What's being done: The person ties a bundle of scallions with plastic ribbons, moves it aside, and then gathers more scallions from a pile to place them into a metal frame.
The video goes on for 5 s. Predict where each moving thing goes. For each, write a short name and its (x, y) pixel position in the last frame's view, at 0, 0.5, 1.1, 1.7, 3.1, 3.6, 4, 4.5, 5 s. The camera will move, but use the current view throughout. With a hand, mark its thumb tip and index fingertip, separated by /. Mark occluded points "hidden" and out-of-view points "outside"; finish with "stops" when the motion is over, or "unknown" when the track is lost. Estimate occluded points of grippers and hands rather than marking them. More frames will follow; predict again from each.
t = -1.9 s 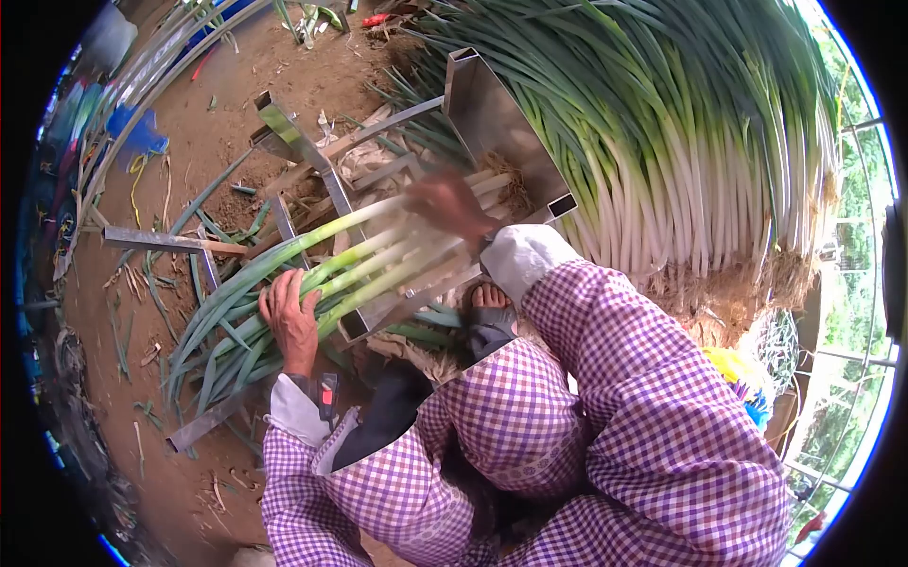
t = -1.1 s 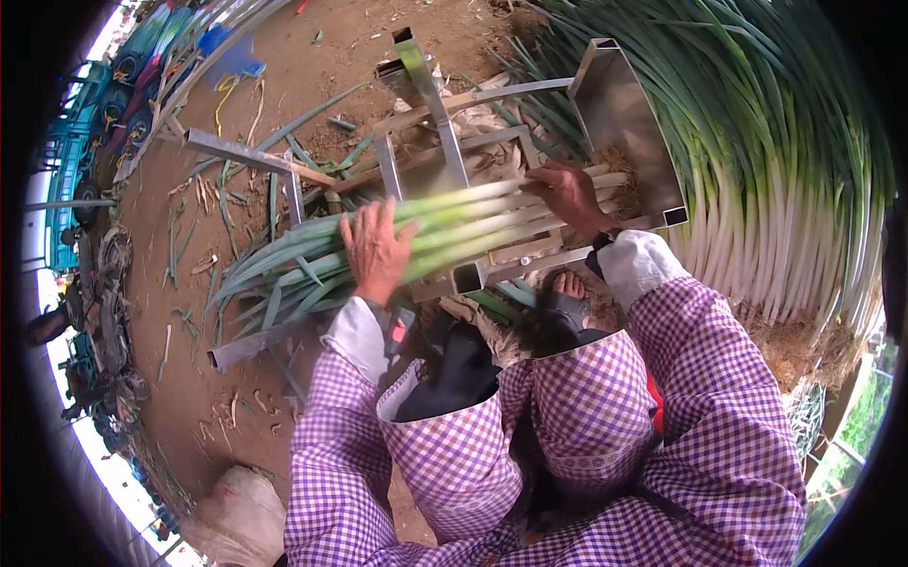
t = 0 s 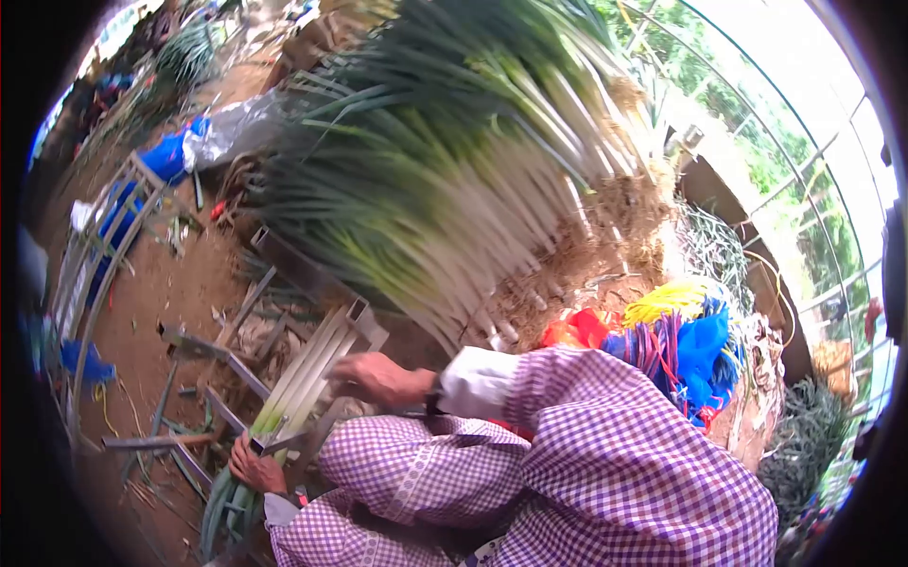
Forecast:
bunch of thick scallions: hidden hidden (541, 104) (495, 147) (450, 226) (452, 231) (464, 246) (507, 255) (501, 288)
left hand: (257, 448)/(243, 435) (255, 450)/(247, 453) (257, 451)/(247, 451) (197, 417)/(183, 407) (513, 284)/(497, 275) (511, 283)/(498, 275) (512, 281)/(501, 276) (507, 285)/(507, 291) (496, 287)/(507, 292)
right hand: (343, 396)/(329, 376) (570, 177)/(568, 166) (577, 161)/(582, 152) (525, 237)/(520, 227) (576, 160)/(576, 154) (561, 161)/(572, 159) (574, 148)/(579, 152) (587, 393)/(573, 382) (592, 418)/(576, 403)

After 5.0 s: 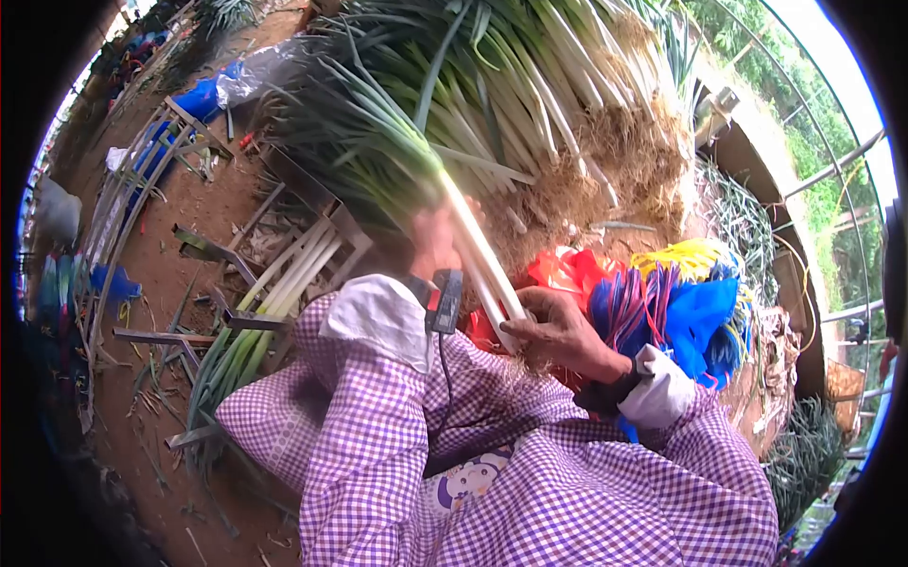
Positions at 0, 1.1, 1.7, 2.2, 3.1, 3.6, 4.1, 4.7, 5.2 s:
bunch of thick scallions: (437, 181) (427, 166) (434, 168) (495, 202) (515, 224) (507, 214) (529, 255) (484, 272) (92, 287)
left hand: (444, 187)/(461, 196) (460, 180)/(457, 186) (465, 181)/(460, 186) (504, 239)/(505, 233) (529, 245)/(522, 230) (530, 257)/(520, 234) (510, 233)/(528, 226) (334, 214)/(414, 152) unknown
right hand: (510, 327)/(505, 312) (579, 98)/(591, 87) (544, 162)/(544, 162) (533, 380)/(530, 357) (545, 371)/(532, 346) (514, 344)/(512, 334) (578, 433)/(579, 415) (613, 438)/(617, 408) (280, 332)/(300, 252)

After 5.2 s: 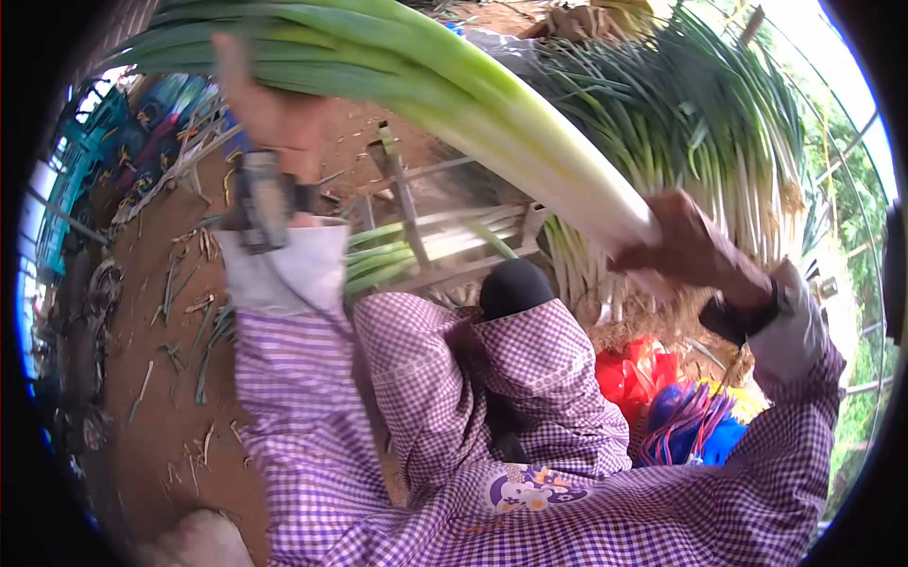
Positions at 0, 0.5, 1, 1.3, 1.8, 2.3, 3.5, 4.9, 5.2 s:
bunch of thick scallions: (454, 99) (323, 188) (378, 212) (377, 211) (382, 211) (390, 225) (402, 217) stops
left hand: (225, 49)/(279, 6) (227, 209)/(242, 193) (313, 219)/(325, 218) (309, 219)/(315, 222) (364, 201)/(357, 194) (374, 213)/(364, 214) (391, 223)/(380, 205) stops
right hand: (611, 269)/(620, 229) (430, 184)/(421, 173) (469, 202)/(462, 198) (470, 202)/(462, 199) (473, 205)/(465, 203) (479, 210)/(472, 203) (446, 206)/(448, 189) (616, 240)/(632, 227) (620, 237)/(628, 231)

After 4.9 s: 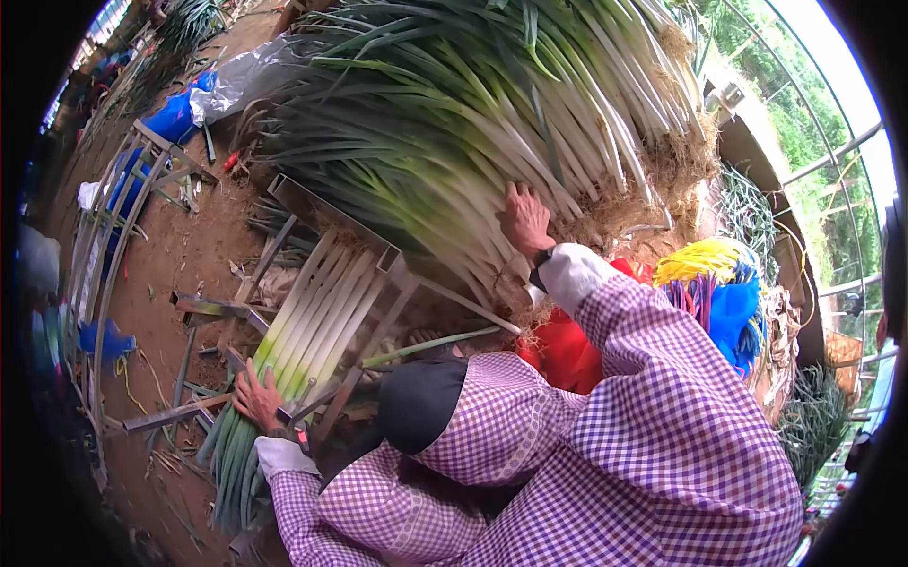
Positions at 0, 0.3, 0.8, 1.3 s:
long white-stemmed scallion: (490, 177) (490, 177) (445, 198) (451, 197)
right hand: (497, 214)/(507, 187) (498, 205)/(503, 191) (457, 248)/(474, 221) (465, 241)/(482, 222)

